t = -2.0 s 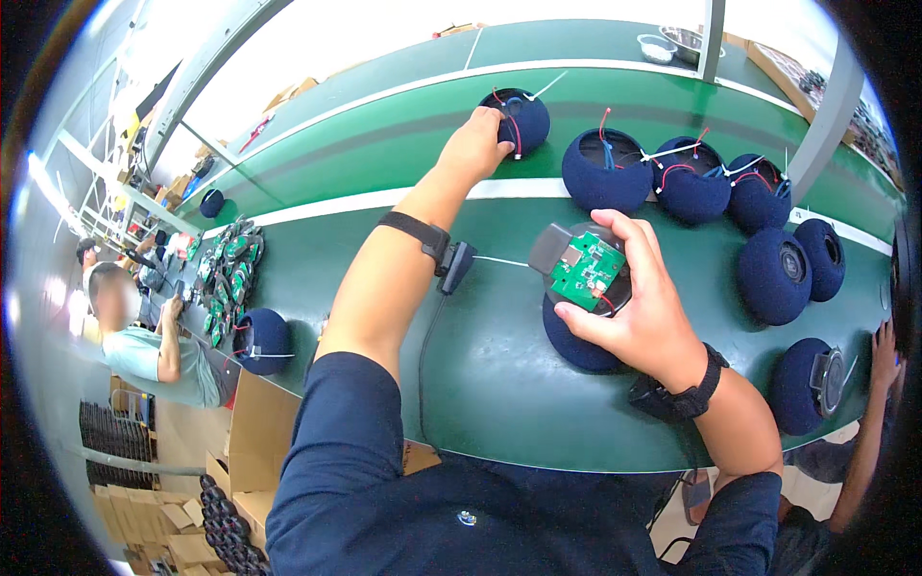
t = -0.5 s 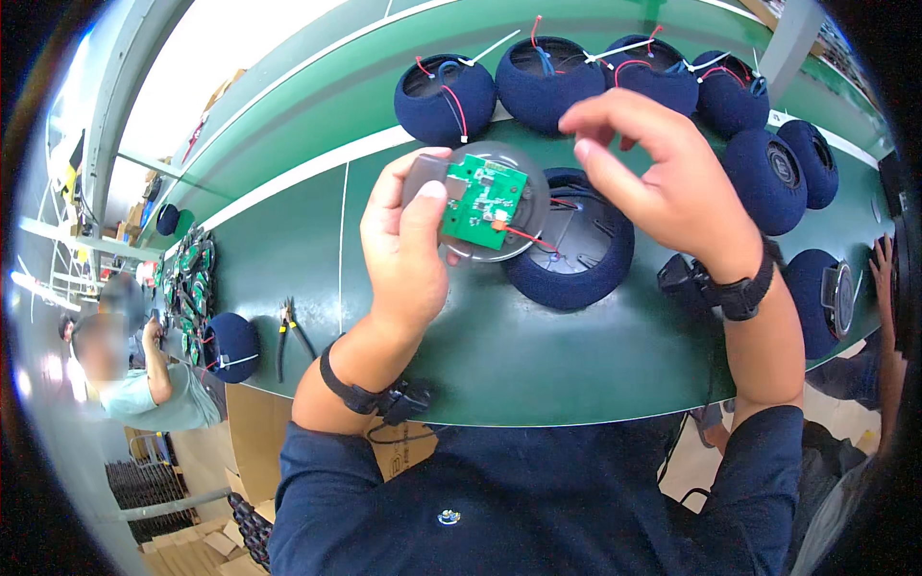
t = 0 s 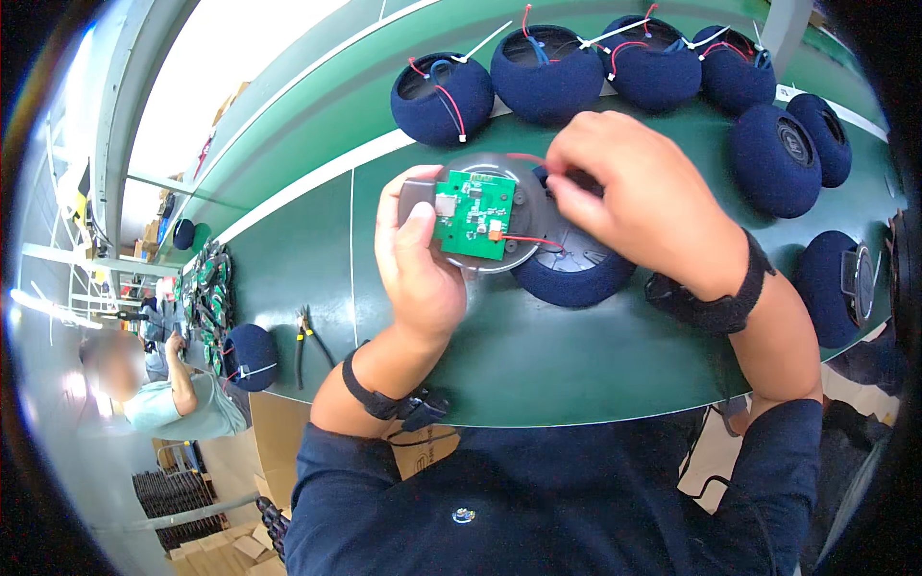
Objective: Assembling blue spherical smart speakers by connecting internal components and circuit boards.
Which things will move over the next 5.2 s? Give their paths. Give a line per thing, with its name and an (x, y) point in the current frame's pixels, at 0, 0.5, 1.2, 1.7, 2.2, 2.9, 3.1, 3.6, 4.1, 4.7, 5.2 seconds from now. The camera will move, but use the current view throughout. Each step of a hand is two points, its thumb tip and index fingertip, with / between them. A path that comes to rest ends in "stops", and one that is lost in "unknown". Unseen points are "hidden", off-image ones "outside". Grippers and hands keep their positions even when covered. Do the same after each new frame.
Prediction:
round speaker cap with circuit board and light ring: (480, 213) (495, 209) (512, 199) (511, 201) (507, 201) (507, 201) (508, 205) (504, 205) (501, 202) (504, 198) (508, 194)
left hand: (417, 207)/(440, 166) (432, 204)/(450, 167) (457, 193)/(464, 160) (457, 193)/(462, 158) (459, 197)/(461, 161) (469, 225)/(452, 159) (473, 230)/(450, 159) (477, 238)/(448, 162) (470, 237)/(439, 160) (464, 214)/(448, 155) (467, 214)/(452, 154)
right hand: (562, 189)/(569, 173) (564, 158)/(557, 154) (564, 192)/(558, 171) (563, 182)/(556, 167) (573, 189)/(570, 182) (562, 203)/(569, 198) (565, 206)/(574, 202) (562, 207)/(573, 203) (562, 208)/(570, 201) (568, 206)/(569, 192) (559, 215)/(566, 198)

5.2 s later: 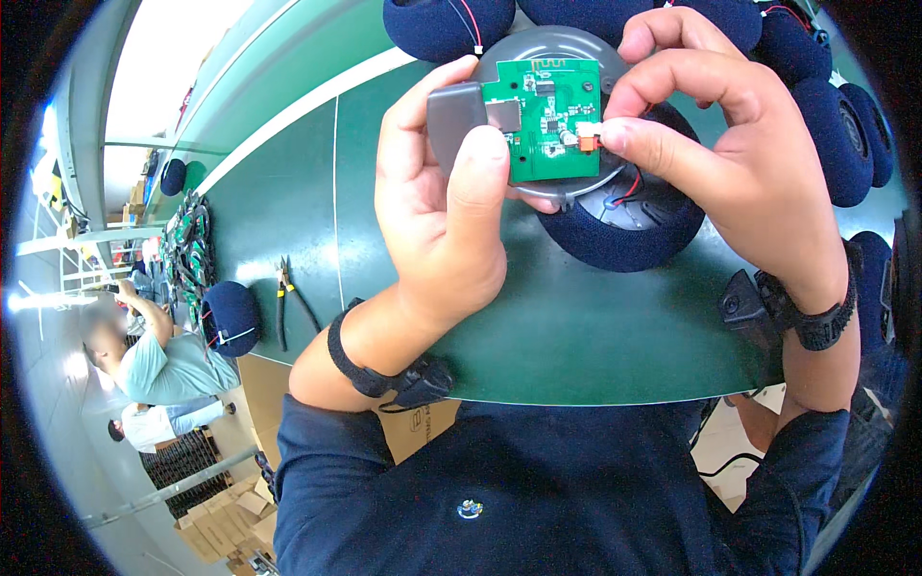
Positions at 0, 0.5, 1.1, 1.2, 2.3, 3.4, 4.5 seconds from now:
round speaker cap with circuit board and light ring: (546, 117) (549, 114) (553, 111) (554, 112) (560, 114) (603, 38) (608, 62)
right hand: (617, 152)/(626, 131) (620, 145)/(635, 122) (622, 141)/(639, 119) (622, 139)/(643, 116) (616, 141)/(651, 111) (641, 88)/outside (641, 100)/outside

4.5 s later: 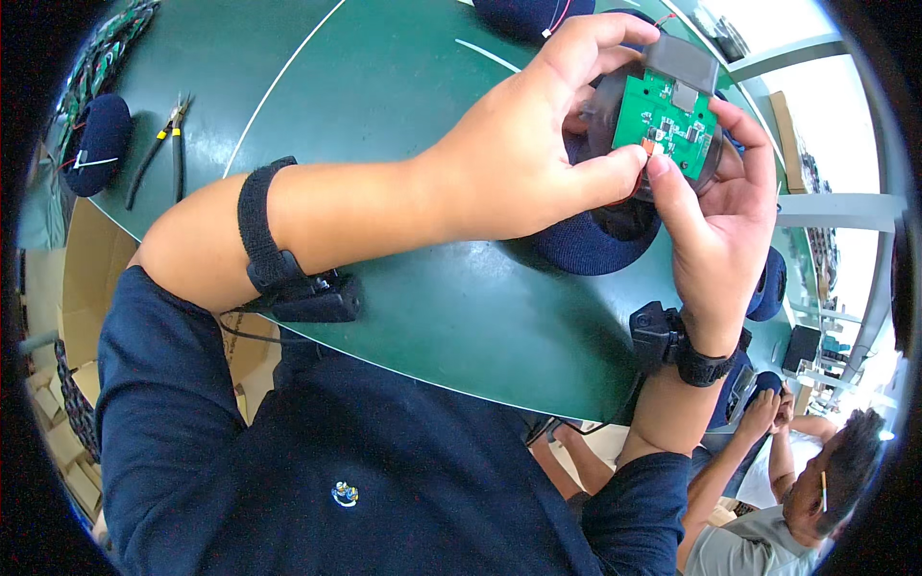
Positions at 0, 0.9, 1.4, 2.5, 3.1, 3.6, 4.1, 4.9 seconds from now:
round speaker cap with circuit board and light ring: (663, 124) (658, 171) (646, 176) (643, 170) (641, 167) (646, 166) (595, 155) (580, 146)
left hand: (647, 169)/(654, 37) (596, 170)/(648, 148) (575, 185)/(624, 179) (579, 183)/(623, 178) (581, 184)/(629, 168) (582, 187)/(636, 165) (521, 218)/(596, 128) (534, 195)/(582, 119)
right hand: (658, 159)/(701, 97) (666, 198)/(692, 175) (654, 196)/(669, 163) (657, 194)/(663, 155) (647, 189)/(659, 151) (653, 189)/(667, 150) (706, 238)/(725, 195) (716, 388)/(735, 394)

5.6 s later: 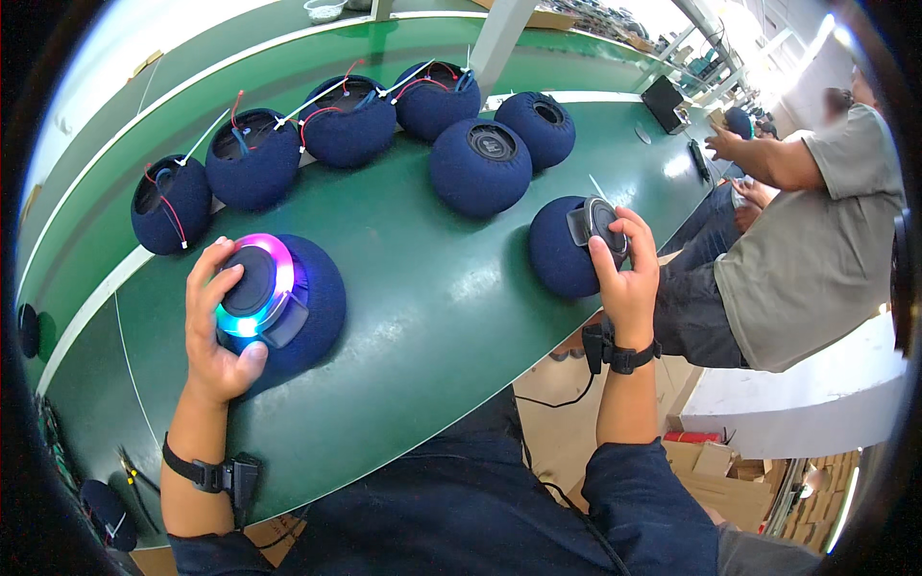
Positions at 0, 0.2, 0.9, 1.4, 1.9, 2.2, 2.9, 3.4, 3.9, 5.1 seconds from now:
round speaker cap with circuit board and light ring: (252, 284) (252, 284) (252, 284) (250, 283) (243, 286) (244, 284) (247, 285) (243, 286) (240, 288) (218, 294)
left hand: (265, 344)/(238, 267) (265, 345)/(236, 267) (265, 350)/(233, 263) (263, 350)/(232, 268) (254, 347)/(223, 266) (258, 346)/(225, 265) (261, 347)/(228, 267) (259, 349)/(224, 268) (249, 355)/(218, 269) (232, 364)/(185, 239)

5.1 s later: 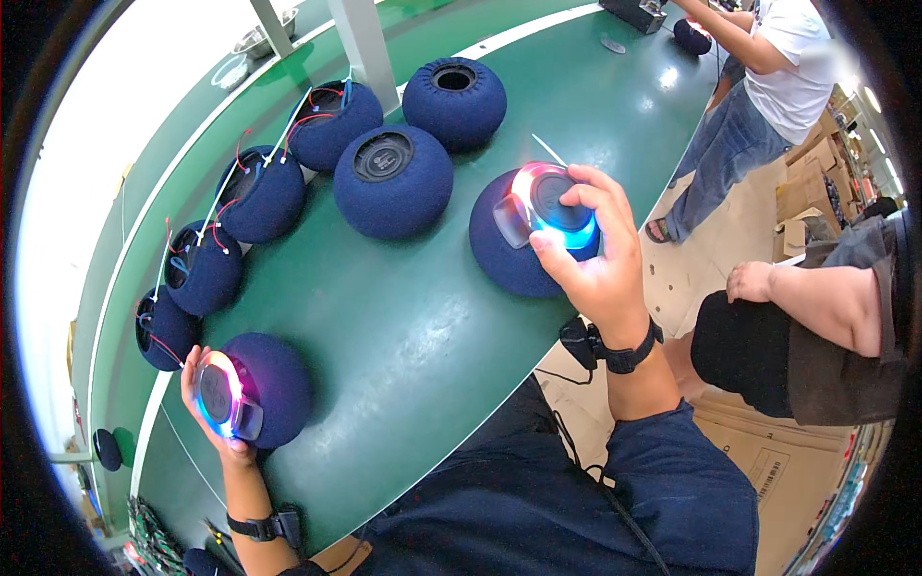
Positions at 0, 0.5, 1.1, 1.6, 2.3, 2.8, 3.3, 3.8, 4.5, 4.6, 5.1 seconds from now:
round speaker cap with circuit board and light ring: (219, 393) (215, 400) (219, 397) (240, 387) (244, 389) (239, 387) (239, 396) (239, 397) (243, 392) stops
blue fabric spherical speaker body: (261, 389) (261, 389) (261, 389) (261, 389) (261, 389) (261, 389) (274, 399) (275, 400) (280, 393) (280, 390) (287, 391)
left hand: (242, 449)/(183, 356) (234, 435)/(180, 357) (237, 444)/(179, 358) (264, 440)/(200, 358) (285, 424)/(233, 379) (273, 430)/(226, 381) (273, 445)/(226, 389) (280, 455)/(218, 388) (275, 456)/(214, 364) (270, 453)/(208, 365) (265, 448)/(220, 364)
right hand: (538, 241)/(570, 202) (539, 247)/(572, 204) (547, 247)/(581, 202) (592, 217)/(609, 167) (540, 353)/(565, 271) (285, 409)/(255, 316) (320, 429)/(250, 334) (323, 437)/(247, 342) (313, 449)/(238, 352) (315, 446)/(237, 350) unknown

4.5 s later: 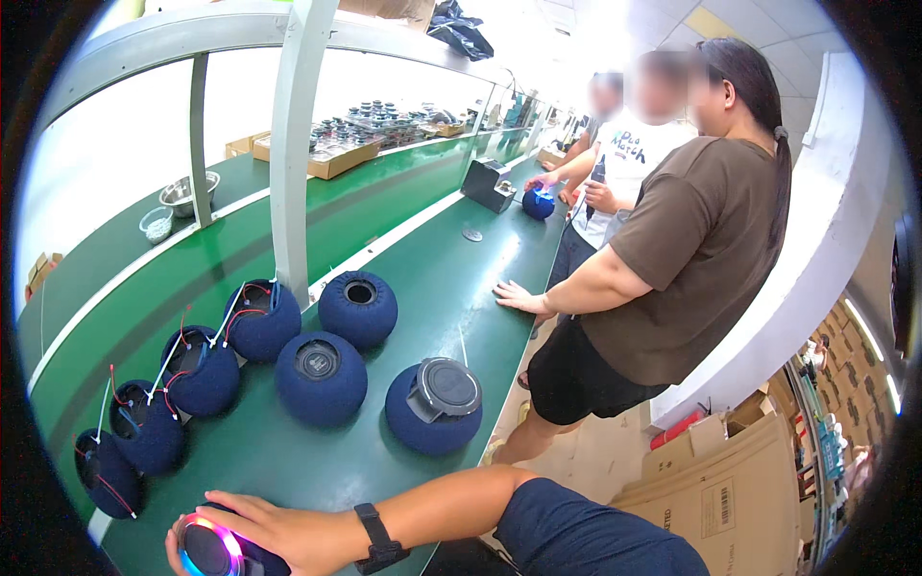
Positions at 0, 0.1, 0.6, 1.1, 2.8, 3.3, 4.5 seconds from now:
round speaker cap with circuit board and light ring: (209, 547) (209, 545) (210, 547) (209, 551) (207, 551) (206, 547) (457, 439)
blue fabric spherical speaker body: (248, 549) (248, 547) (249, 549) (248, 553) (244, 555) (246, 550) (420, 468)

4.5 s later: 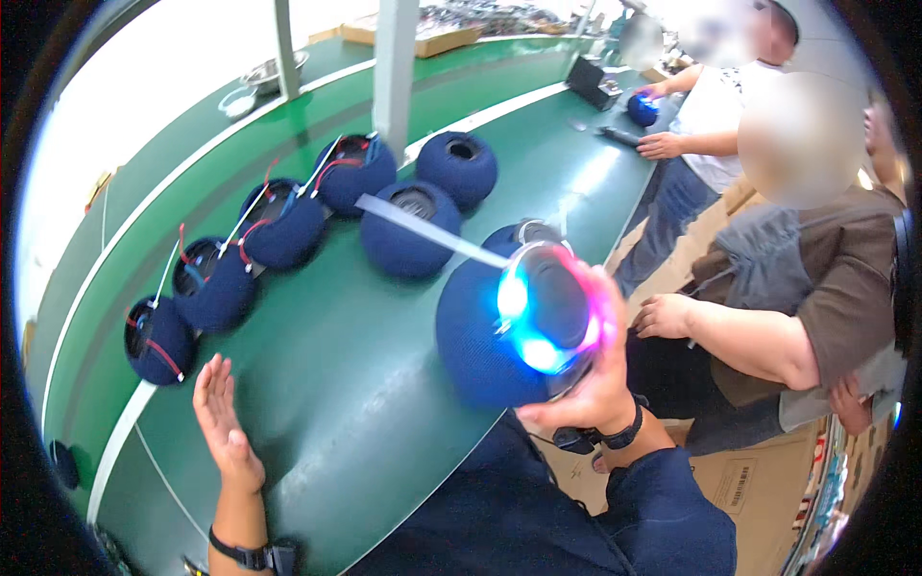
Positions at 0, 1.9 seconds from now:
round speaker cap with circuit board and light ring: (550, 305) (580, 187)
blue fabric spherical speaker body: (504, 331) (566, 212)
right hand: (520, 413)/(591, 262) (560, 215)/(590, 179)

